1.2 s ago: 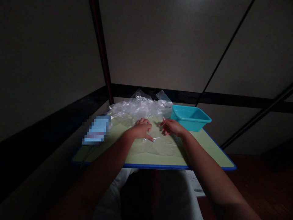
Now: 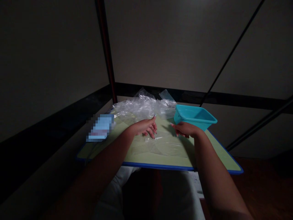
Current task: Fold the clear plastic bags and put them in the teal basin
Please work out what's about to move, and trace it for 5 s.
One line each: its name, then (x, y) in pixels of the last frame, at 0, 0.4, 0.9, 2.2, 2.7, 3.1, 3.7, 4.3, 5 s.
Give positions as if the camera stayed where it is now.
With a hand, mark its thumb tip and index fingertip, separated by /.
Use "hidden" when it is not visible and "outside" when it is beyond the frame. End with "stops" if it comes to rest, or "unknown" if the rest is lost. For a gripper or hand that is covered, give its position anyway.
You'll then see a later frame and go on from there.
left hand: (155, 115)/(156, 129) (155, 116)/(155, 130) (155, 116)/(155, 129) (157, 119)/(154, 127) (155, 138)/(150, 133) (155, 140)/(150, 133) (156, 130)/(149, 131) (142, 105)/(146, 114) (150, 110)/(149, 119)
right hand: (170, 124)/(177, 135) (175, 126)/(183, 135) (176, 127)/(182, 131) (171, 122)/(176, 131) (166, 127)/(169, 132) (169, 124)/(173, 130) (168, 123)/(173, 132) (170, 117)/(172, 126) (164, 131)/(167, 129)

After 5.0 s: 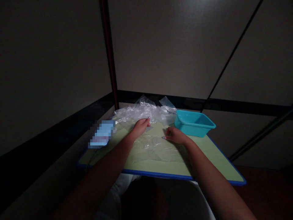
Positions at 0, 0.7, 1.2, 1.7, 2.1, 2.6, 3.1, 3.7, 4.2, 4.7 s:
clear plastic bag: (156, 145) (157, 150) (157, 149) (157, 150) (157, 151) (159, 155) (160, 155) (161, 155) (163, 153) (165, 154)
left hand: (149, 117)/(149, 125) (147, 162)/(151, 157) (150, 168)/(155, 160) (149, 164)/(155, 154) (149, 164)/(153, 149) (153, 170)/(155, 154) (149, 162)/(158, 157) (151, 161)/(157, 158) (146, 158)/(148, 159) (149, 151)/(147, 155)
right hand: (164, 138)/(167, 136) (175, 151)/(173, 146) (169, 174)/(165, 164) (164, 172)/(161, 163) (166, 178)/(162, 166) (168, 177)/(163, 168) (172, 171)/(167, 171) (186, 173)/(185, 164) (189, 163)/(186, 162) (188, 153)/(187, 157)

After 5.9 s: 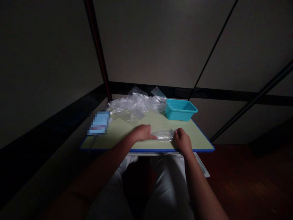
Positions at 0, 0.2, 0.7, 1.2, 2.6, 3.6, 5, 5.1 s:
clear plastic bag: (158, 135) (158, 136) (158, 136) (158, 137) (155, 137) (158, 135) (152, 135) (152, 135)
left hand: (156, 139)/(150, 134) (154, 138)/(149, 132) (149, 134)/(145, 136) (148, 137)/(146, 136) (182, 149)/(174, 134) (170, 142)/(167, 134) (142, 146)/(140, 133) (142, 147)/(139, 133)
right hand: (176, 132)/(175, 133) (176, 132)/(175, 134) (174, 132)/(174, 136) (176, 134)/(177, 136) (175, 134)/(178, 135) (179, 134)/(179, 128) (167, 133)/(168, 125) (165, 131)/(167, 122)

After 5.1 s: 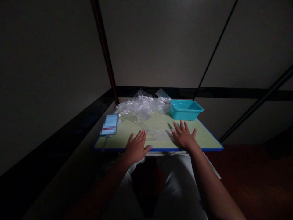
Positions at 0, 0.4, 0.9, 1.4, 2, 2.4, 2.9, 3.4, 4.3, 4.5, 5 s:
left hand: (150, 146)/(147, 133) (150, 158)/(145, 133) (154, 157)/(146, 132) (183, 143)/(175, 131) (166, 141)/(162, 130) (157, 139)/(153, 129) (164, 139)/(158, 127) (180, 140)/(172, 130) (155, 138)/(150, 128) (150, 137)/(147, 128) (146, 136)/(146, 129)
right hand: (172, 130)/(173, 122) (156, 132)/(156, 124) (173, 132)/(174, 123) stops

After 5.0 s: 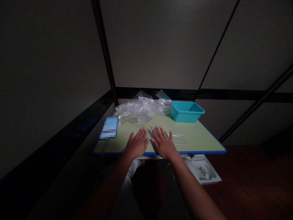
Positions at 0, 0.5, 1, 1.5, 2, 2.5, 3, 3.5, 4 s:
left hand: (148, 139)/(147, 132) (147, 140)/(147, 131) (147, 140)/(147, 131) (188, 148)/(180, 136) (183, 143)/(176, 133) (170, 142)/(166, 133) (156, 140)/(153, 130) (151, 138)/(150, 129) (148, 138)/(149, 130)
right hand: (153, 140)/(152, 129) (163, 138)/(161, 130) (178, 136)/(177, 129) (179, 138)/(177, 130) (179, 136)/(176, 129) (178, 136)/(177, 129) unknown

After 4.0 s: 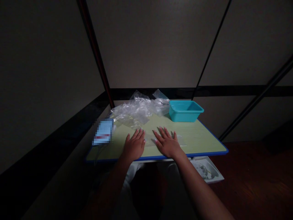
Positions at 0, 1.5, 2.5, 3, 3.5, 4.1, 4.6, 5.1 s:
left hand: (144, 141)/(146, 132) (143, 137)/(140, 135) (140, 136)/(143, 135) (140, 137)/(142, 137) (140, 137)/(142, 138) (140, 138)/(142, 139) (139, 138)/(141, 139) (143, 136)/(144, 130)
right hand: (155, 140)/(154, 131) (150, 144)/(149, 138) (150, 145)/(149, 137) (150, 145)/(149, 137) (150, 145)/(150, 134) unknown

